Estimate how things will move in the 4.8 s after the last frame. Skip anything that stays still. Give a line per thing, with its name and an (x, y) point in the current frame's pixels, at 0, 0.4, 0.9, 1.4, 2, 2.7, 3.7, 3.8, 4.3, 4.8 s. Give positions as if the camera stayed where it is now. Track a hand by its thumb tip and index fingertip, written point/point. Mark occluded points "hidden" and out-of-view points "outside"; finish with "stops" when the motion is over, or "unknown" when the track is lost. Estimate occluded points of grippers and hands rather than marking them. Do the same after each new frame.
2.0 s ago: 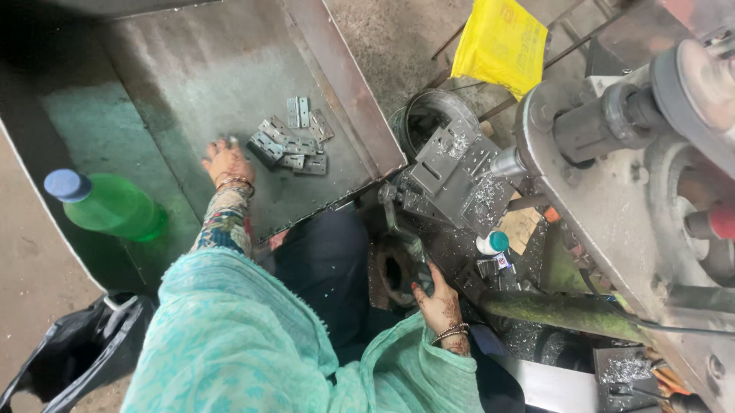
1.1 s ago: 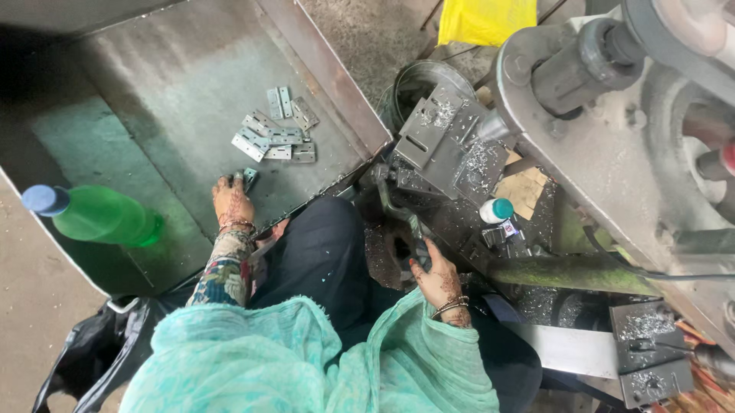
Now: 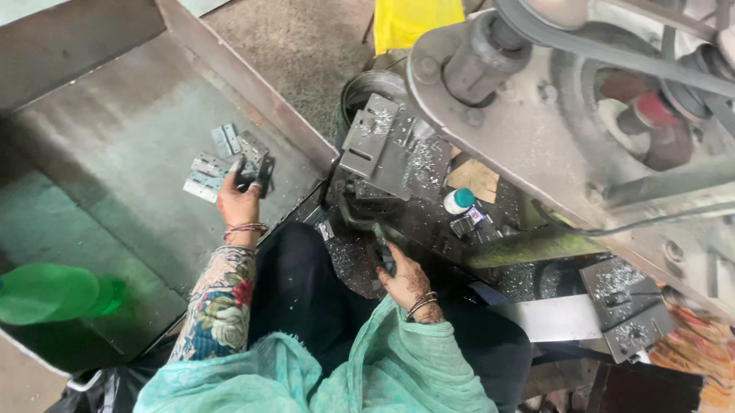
dark metal drill press lever: (379, 241) (381, 247) (380, 247) (373, 266) (373, 263) (371, 263) (385, 234) (374, 236) (375, 241) (376, 245)
small steel hinge: (263, 174) hidden hidden hidden hidden hidden (374, 188) (385, 200) (380, 192) hidden
left hand: (255, 184)/(241, 161) (389, 193)/(394, 174) (379, 174)/(382, 161) (381, 170)/(386, 159) (384, 159)/(387, 152) (388, 158)/(393, 147) (372, 203)/(375, 188) (373, 199)/(374, 188) (370, 184)/(376, 159) (380, 167)/(382, 159)
right hand: (378, 269)/(389, 241) (377, 266)/(386, 235) (372, 273)/(390, 249) (361, 291)/(380, 260) (362, 289)/(381, 259) (359, 290)/(376, 259) (384, 248)/(398, 228) (401, 230)/(413, 210) (383, 204)/(390, 182) (369, 275)/(387, 241)

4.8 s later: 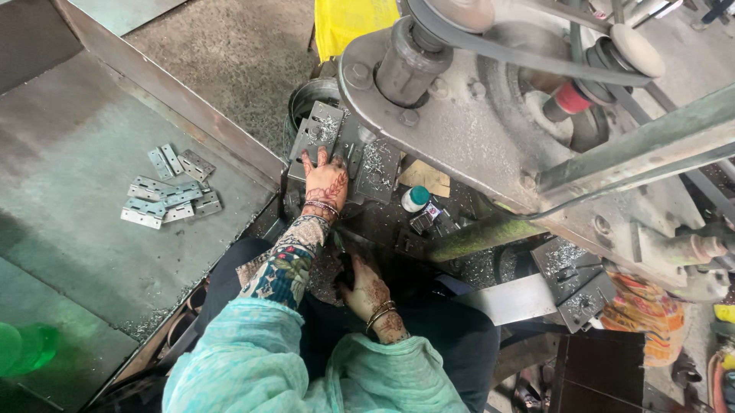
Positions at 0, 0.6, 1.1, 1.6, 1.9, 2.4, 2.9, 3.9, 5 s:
dark metal drill press lever: (343, 255) (345, 256) (343, 269) (341, 276) (346, 254) (344, 270) (341, 258) (341, 251) (343, 248)
small steel hinge: (144, 212) (144, 212) (144, 212) (144, 212) (144, 212) (144, 212) (144, 212) (142, 211) (330, 178)
left hand: (339, 176)/(341, 168) (337, 174)/(341, 164) (338, 175)/(342, 165) (342, 167)/(345, 155) (343, 167)/(346, 156) (341, 168)/(343, 161) (343, 163)/(346, 152) (162, 212)/(145, 197) (318, 193)/(330, 175)
right hand: (340, 285)/(355, 250) (341, 285)/(354, 253) (334, 302)/(351, 265) (333, 298)/(348, 264) (345, 281)/(354, 251) (335, 299)/(351, 265) (341, 286)/(350, 255) (351, 281)/(356, 250) (345, 278)/(351, 245)

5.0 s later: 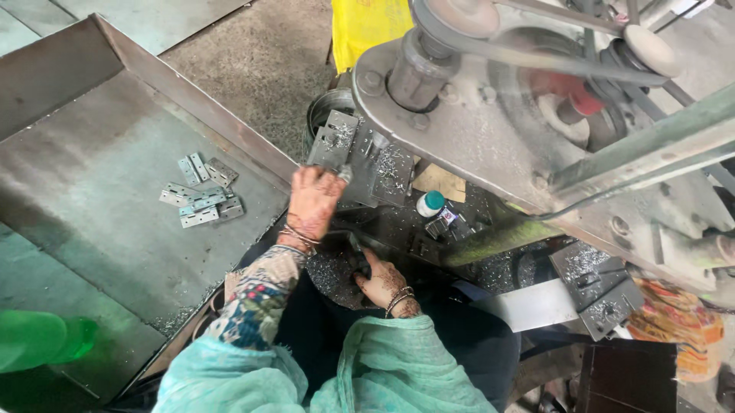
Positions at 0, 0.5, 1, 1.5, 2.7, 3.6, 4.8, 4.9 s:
dark metal drill press lever: (356, 249) (357, 248) (357, 253) (357, 271) (355, 275) (355, 254) (356, 249) (354, 256)
small steel hinge: (342, 174) (368, 178) hidden hidden hidden hidden hidden hidden
left hand: (332, 194)/(344, 177) (353, 193)/(352, 179) (355, 179)/(355, 176) (354, 176)/(356, 169) (360, 159)/(366, 147) (340, 215)/(344, 204) (355, 188)/(356, 178) (355, 183)/(357, 174)
right hand: (357, 277)/(364, 246) (356, 276)/(364, 245) (355, 279)/(367, 248) (351, 300)/(366, 265) (346, 295)/(361, 261) (354, 283)/(364, 250) (358, 272)/(365, 244) (353, 284)/(364, 254)

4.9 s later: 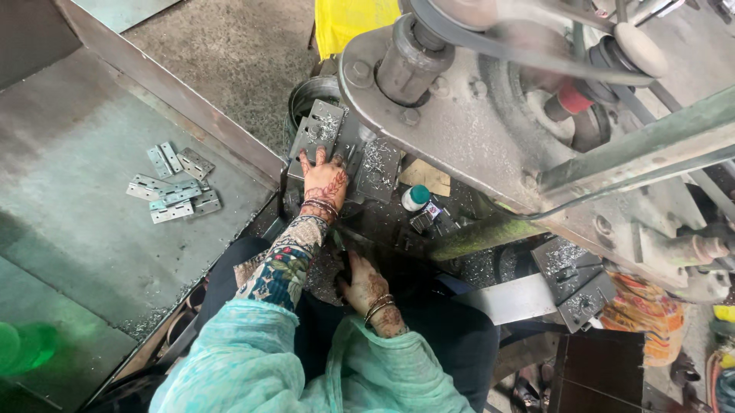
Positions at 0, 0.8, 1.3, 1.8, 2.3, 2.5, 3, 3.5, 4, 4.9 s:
dark metal drill press lever: (341, 251) (343, 270) (342, 258) (345, 251) (346, 270) (346, 257) (341, 242) (346, 241) (348, 243) (356, 240)
small steel hinge: (181, 193) (181, 193) (181, 193) (181, 193) (181, 193) (181, 193) (187, 187) (212, 216) (201, 213) (365, 172)
small steel hinge: (147, 188) (147, 188) (147, 188) (147, 188) (147, 188) (147, 188) (151, 182) (170, 209) (169, 218) (169, 218)
small steel hinge: (206, 203) (206, 203) (206, 203) (206, 203) (206, 203) (206, 203) (206, 203) (228, 225) stops
left hand: (342, 174)/(343, 165) (340, 170)/(345, 159) (342, 164)/(345, 156) (343, 163)/(346, 149) (352, 156)/(356, 142) (333, 165)/(337, 148) (205, 208)/(196, 186) (220, 230)/(209, 216) (214, 228)/(202, 206) (354, 209)/(367, 181)
right hand: (340, 280)/(351, 249) (336, 292)/(351, 257) (341, 284)/(351, 251) (345, 277)/(355, 244) (340, 294)/(355, 261) (347, 284)/(358, 254) (346, 273)/(353, 242) (350, 269)/(356, 240) stops

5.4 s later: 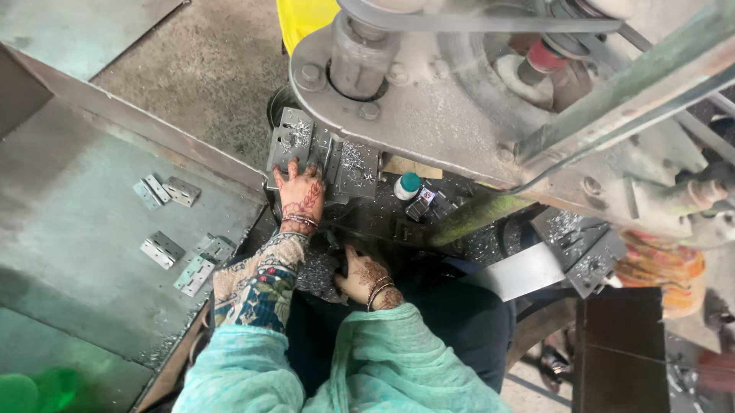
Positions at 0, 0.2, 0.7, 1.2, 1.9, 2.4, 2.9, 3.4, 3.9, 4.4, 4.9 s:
dark metal drill press lever: (338, 250) (338, 264) (344, 253) (342, 273) (340, 271) (339, 279) (336, 262) (340, 255) (339, 258) (337, 261) (340, 271)
left hand: (320, 182)/(320, 169) (316, 183)/(318, 175) (316, 177)/(319, 173) (316, 175)/(324, 159) (320, 170)/(326, 148) (325, 168)/(326, 158) (316, 199)/(317, 181) (317, 214)/(319, 199) (307, 189)/(308, 169) (320, 181)/(323, 168) (320, 168)/(332, 149)
right hand: (338, 278)/(349, 245) (334, 291)/(346, 257) (348, 279)/(356, 255) (340, 296)/(348, 259) (337, 297)/(346, 261) (332, 304)/(341, 268) (338, 286)/(342, 249) (343, 271)/(350, 244) (350, 205)/(351, 190) (340, 286)/(346, 251) (339, 294)/(345, 252)

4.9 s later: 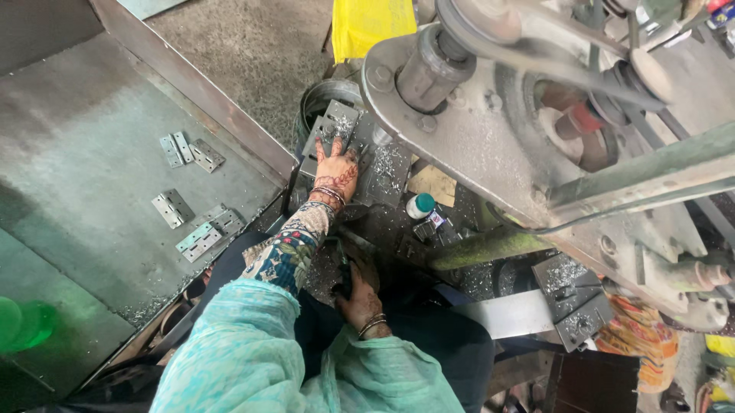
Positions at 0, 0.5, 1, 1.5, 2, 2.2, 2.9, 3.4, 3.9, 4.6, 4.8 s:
dark metal drill press lever: (343, 267) (345, 268) (341, 271) (343, 259) (343, 265) (348, 241) (350, 245) (348, 247) stops
small steel hinge: (199, 241) (199, 241) (199, 241) (199, 241) (199, 241) (201, 236) (206, 223) (353, 173) hidden hidden hidden
left hand: (350, 164)/(366, 149) (353, 166)/(356, 154) (353, 163)/(357, 148) (352, 163)/(357, 151) (291, 180)/(291, 162) (209, 211)/(205, 189) (204, 234)/(189, 215) (347, 193)/(356, 172) (341, 187)/(347, 170) (347, 170)/(348, 168) (349, 170)/(349, 167)
right hand: (337, 289)/(353, 249) (334, 299)/(352, 265) (331, 293)/(347, 258) (339, 283)/(351, 249) (337, 289)/(353, 253) (348, 269)/(358, 242) (348, 272)/(360, 243) (344, 272)/(354, 243) (340, 277)/(353, 244) (339, 276)/(352, 245) (341, 281)/(354, 251)

